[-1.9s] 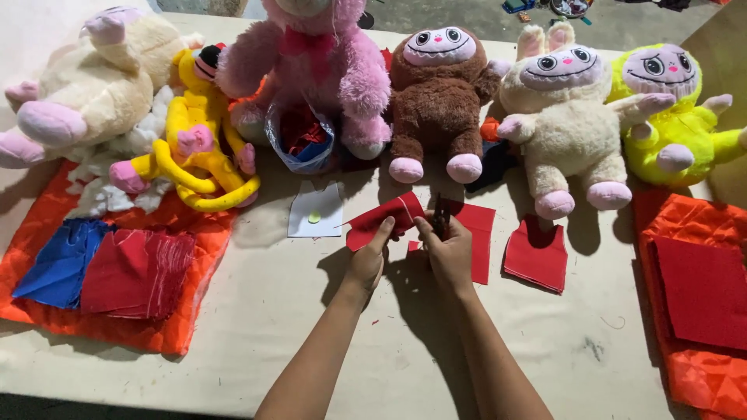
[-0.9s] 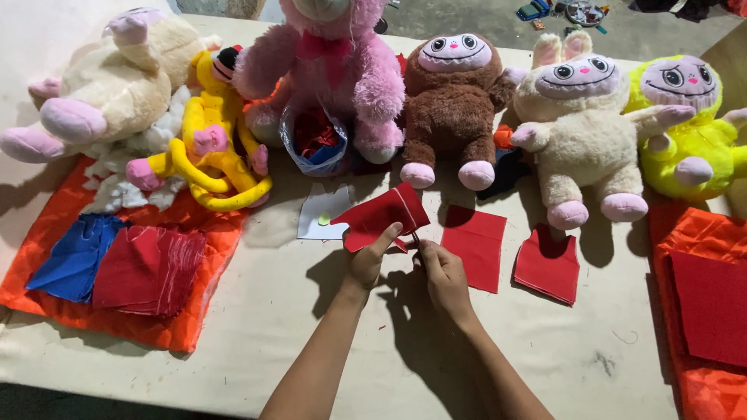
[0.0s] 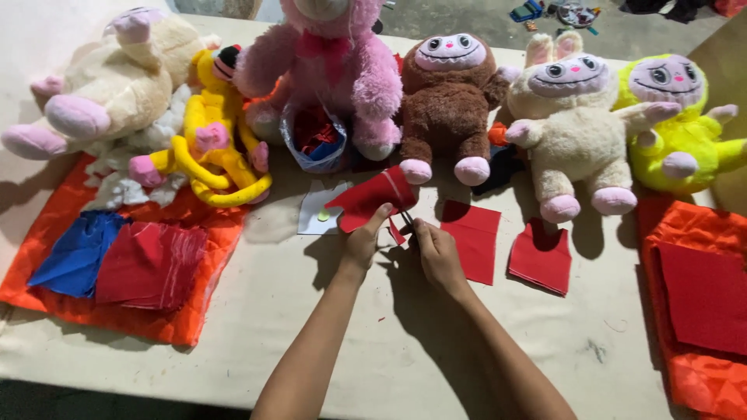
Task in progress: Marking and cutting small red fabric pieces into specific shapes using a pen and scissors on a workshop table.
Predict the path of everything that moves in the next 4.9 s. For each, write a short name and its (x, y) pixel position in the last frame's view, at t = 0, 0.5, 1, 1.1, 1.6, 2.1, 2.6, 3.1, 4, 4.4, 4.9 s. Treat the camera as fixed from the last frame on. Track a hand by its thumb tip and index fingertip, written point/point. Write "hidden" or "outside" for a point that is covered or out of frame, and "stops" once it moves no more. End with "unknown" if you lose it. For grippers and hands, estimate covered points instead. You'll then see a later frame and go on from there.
red vest-shaped fabric piece: (373, 198) (378, 204) (380, 204) (381, 203) (383, 204) (380, 203) (382, 203) (388, 206) stops
left hand: (384, 203)/(385, 194) (401, 213)/(391, 201) (392, 209)/(395, 203) (405, 213)/(395, 200) (407, 214)/(397, 201) (407, 214)/(397, 199) (406, 215)/(404, 206) (409, 218)/(414, 218) (401, 206)/(401, 202) (404, 206)/(402, 202) (397, 203)/(404, 203)

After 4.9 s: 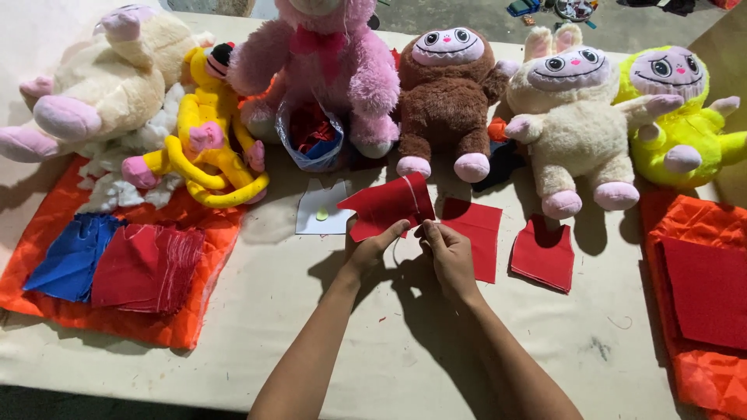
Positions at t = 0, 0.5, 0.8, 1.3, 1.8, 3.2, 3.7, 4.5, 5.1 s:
red vest-shaped fabric piece: (388, 205) (388, 204) (390, 205) (394, 206) (395, 208) (402, 211) (400, 212) (402, 214) (404, 217)
small dark scissors: (420, 229) (422, 229) (423, 228) (427, 229) (429, 230) (434, 230) stops
left hand: (396, 202)/(402, 202) (402, 210)/(406, 206) (413, 212)/(408, 205) (409, 213)/(410, 209) (417, 219)/(410, 207) (400, 212)/(409, 214) (432, 244)/(417, 218) stops
right hand: (427, 219)/(416, 233) (426, 218)/(415, 233) (428, 218)/(417, 232) (432, 217)/(425, 238) (431, 218)/(428, 246) (435, 214)/(430, 242) (438, 215)/(433, 246) stops

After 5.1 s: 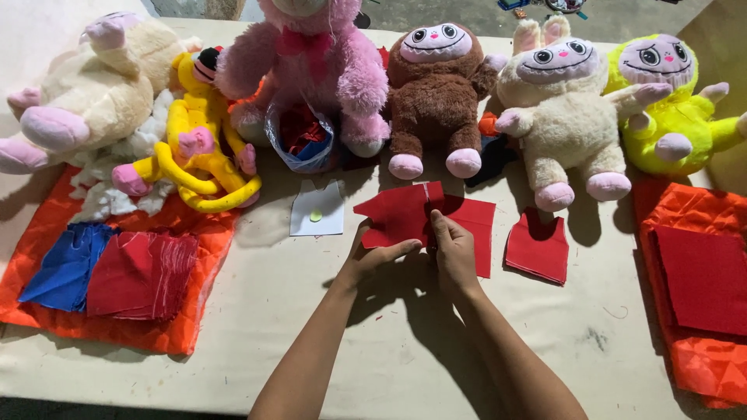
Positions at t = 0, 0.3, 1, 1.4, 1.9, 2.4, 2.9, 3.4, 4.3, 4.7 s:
red vest-shaped fabric piece: (396, 215) (397, 216) (398, 218) (401, 222) (403, 224) (404, 223) (392, 216) (402, 228) stops
small dark scissors: (431, 228) (432, 228) (433, 228) (436, 226) (438, 226) (446, 223) (434, 229) (442, 228) (431, 224) (433, 228)
left hand: (423, 242)/(406, 215) (425, 244)/(409, 214) (425, 246)/(409, 213) (423, 253)/(412, 219) (424, 258)/(413, 222) (427, 259)/(414, 223) (416, 245)/(401, 215) (418, 262)/(412, 227) (384, 205)/(390, 207) (391, 206)/(392, 205)
right hand: (433, 211)/(429, 240) (436, 211)/(432, 240) (438, 211)/(432, 239) (443, 209)/(438, 240) (443, 209)/(437, 241) (454, 200)/(434, 220) (439, 210)/(427, 239) (448, 205)/(446, 238) (416, 238)/(419, 235) (414, 243)/(420, 242)

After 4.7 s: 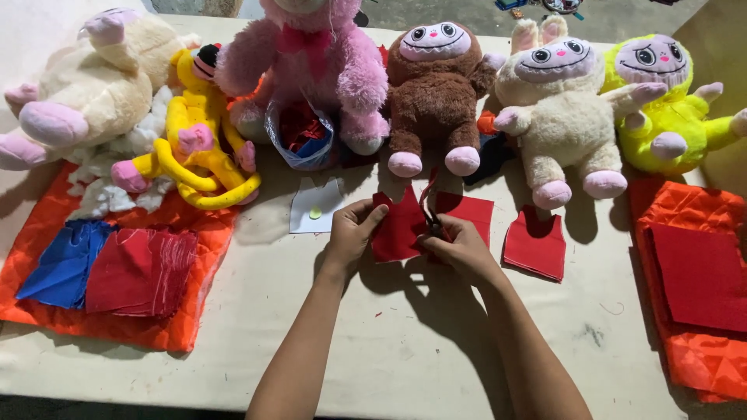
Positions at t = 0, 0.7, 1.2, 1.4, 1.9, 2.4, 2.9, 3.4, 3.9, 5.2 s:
red vest-shaped fabric piece: (398, 228) (518, 213) (536, 240) (535, 240) (535, 241) (535, 239) (532, 242) (526, 232) (538, 243) (538, 243)
small dark scissors: (433, 224) (561, 207) (573, 227) (572, 228) (570, 230) (572, 228) (533, 227) (494, 226) (456, 226) (468, 214)
red fabric rectangle: (469, 219) (469, 219) (469, 219) (469, 219) (469, 219) (469, 219) (469, 219) (469, 219) (469, 219) (413, 235)
left hand: (391, 203)/(393, 202) (398, 211)/(402, 217) (401, 219)/(404, 220) (401, 220)/(404, 221) (401, 220)/(404, 221) (401, 221)/(404, 222) (403, 221)/(406, 221) (404, 221)/(407, 219) (413, 236)/(415, 196) (407, 220)/(410, 217)
right hand: (414, 239)/(420, 238) (536, 218)/(538, 214) (550, 243)/(567, 246) (549, 244)/(570, 248) (552, 242)/(564, 254) (553, 240)/(564, 247) (535, 225)/(592, 234) (504, 236)/(580, 215) (454, 237)/(465, 203) (432, 228)/(442, 216)

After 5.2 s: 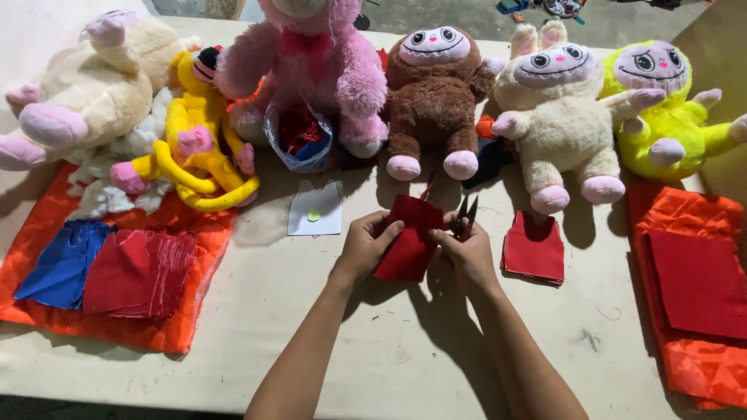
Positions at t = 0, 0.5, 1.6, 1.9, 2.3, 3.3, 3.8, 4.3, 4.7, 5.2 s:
small dark scissors: (466, 218) (423, 228) (438, 231) (449, 221) (456, 220) (468, 216) (477, 213) stops
red fabric rectangle: (409, 239) (353, 203) (402, 249) stops
white paper vest template: (315, 210) (315, 210) (315, 210) (315, 210) (321, 205) (407, 248) (401, 250) (409, 248) (405, 243) (405, 243)
small yellow chalk: (313, 216) (313, 216) (313, 216) (313, 216) (336, 224) (382, 241) (405, 231) (429, 220) (449, 212) (452, 209)
thin red fabric offcut: (427, 188) (418, 206) (452, 193) stops
left hand: (404, 223)/(407, 220) (329, 190)/(341, 186) (387, 229)/(383, 205) (391, 230)/(379, 204) (317, 212)/(295, 193) (396, 242)/(385, 235) (400, 223)/(389, 225) (418, 234)/(404, 240) (431, 266)/(425, 241) (424, 265)/(425, 241)
right hand: (429, 231)/(440, 220) (402, 244)/(387, 237) (428, 235)/(429, 223) (448, 232)/(453, 208) (448, 227)/(461, 210) (434, 224)/(434, 218) (422, 249)/(415, 235) (418, 247)/(410, 233) (452, 214)/(453, 204) (454, 212)/(456, 202)

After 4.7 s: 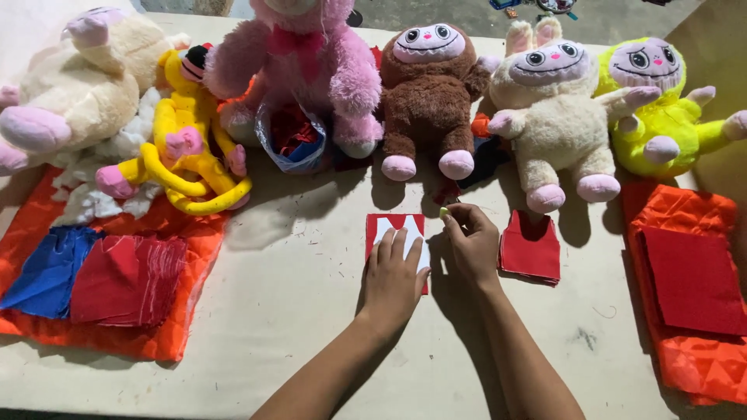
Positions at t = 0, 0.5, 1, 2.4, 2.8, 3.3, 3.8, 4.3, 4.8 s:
small yellow chalk: (444, 212) (447, 210) (447, 210) (442, 213) (435, 217) (435, 217) (435, 218) (433, 219) (424, 229)
right hand: (446, 215)/(448, 205) (449, 213)/(450, 203) (449, 213)/(451, 203) (444, 215)/(446, 206) (438, 221)/(438, 211) (437, 223)/(438, 213) (438, 222)/(437, 212) (436, 223)/(438, 211) (425, 230)/(426, 223)

